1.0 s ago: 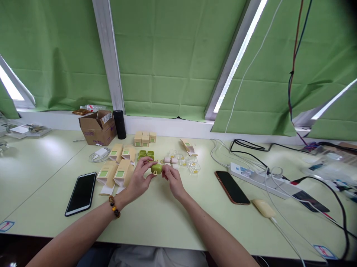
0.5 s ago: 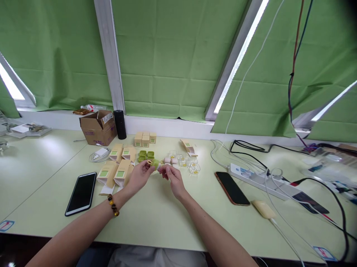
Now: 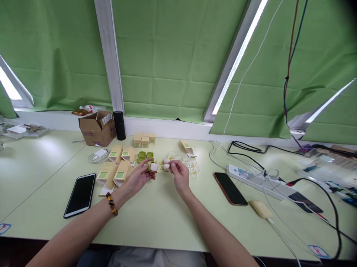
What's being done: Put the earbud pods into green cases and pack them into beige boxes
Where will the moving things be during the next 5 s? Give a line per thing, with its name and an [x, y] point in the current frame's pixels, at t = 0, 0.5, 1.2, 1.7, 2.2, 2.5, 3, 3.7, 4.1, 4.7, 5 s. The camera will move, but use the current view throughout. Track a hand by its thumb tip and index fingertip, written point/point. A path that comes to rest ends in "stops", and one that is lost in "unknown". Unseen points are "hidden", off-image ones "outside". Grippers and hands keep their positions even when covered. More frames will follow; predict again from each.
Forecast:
green case with white earbud pod: [153, 168] [150, 165] [145, 161] [144, 160] [144, 160] [143, 160] [144, 161] [150, 164] [154, 166] [156, 167] [157, 168]
clear plastic cover with yellow dot: [193, 169] [193, 170] [162, 166] [160, 169] [160, 168] [160, 167] [173, 168] [161, 171] stops
left hand: [149, 164]/[152, 160] [147, 162]/[150, 160] [142, 159]/[145, 159] [141, 158]/[143, 158] [141, 158]/[143, 158] [140, 158]/[142, 159] [141, 159]/[142, 158] [147, 161]/[149, 157] [151, 163]/[154, 159] [156, 168]/[158, 163] [157, 170]/[159, 163]
right hand: [172, 162]/[169, 164] [199, 169]/[194, 165] [164, 164]/[164, 164] [166, 163]/[164, 161] [164, 166]/[162, 166] [164, 164]/[162, 167] [178, 158]/[169, 164] [156, 174]/[159, 164] stops

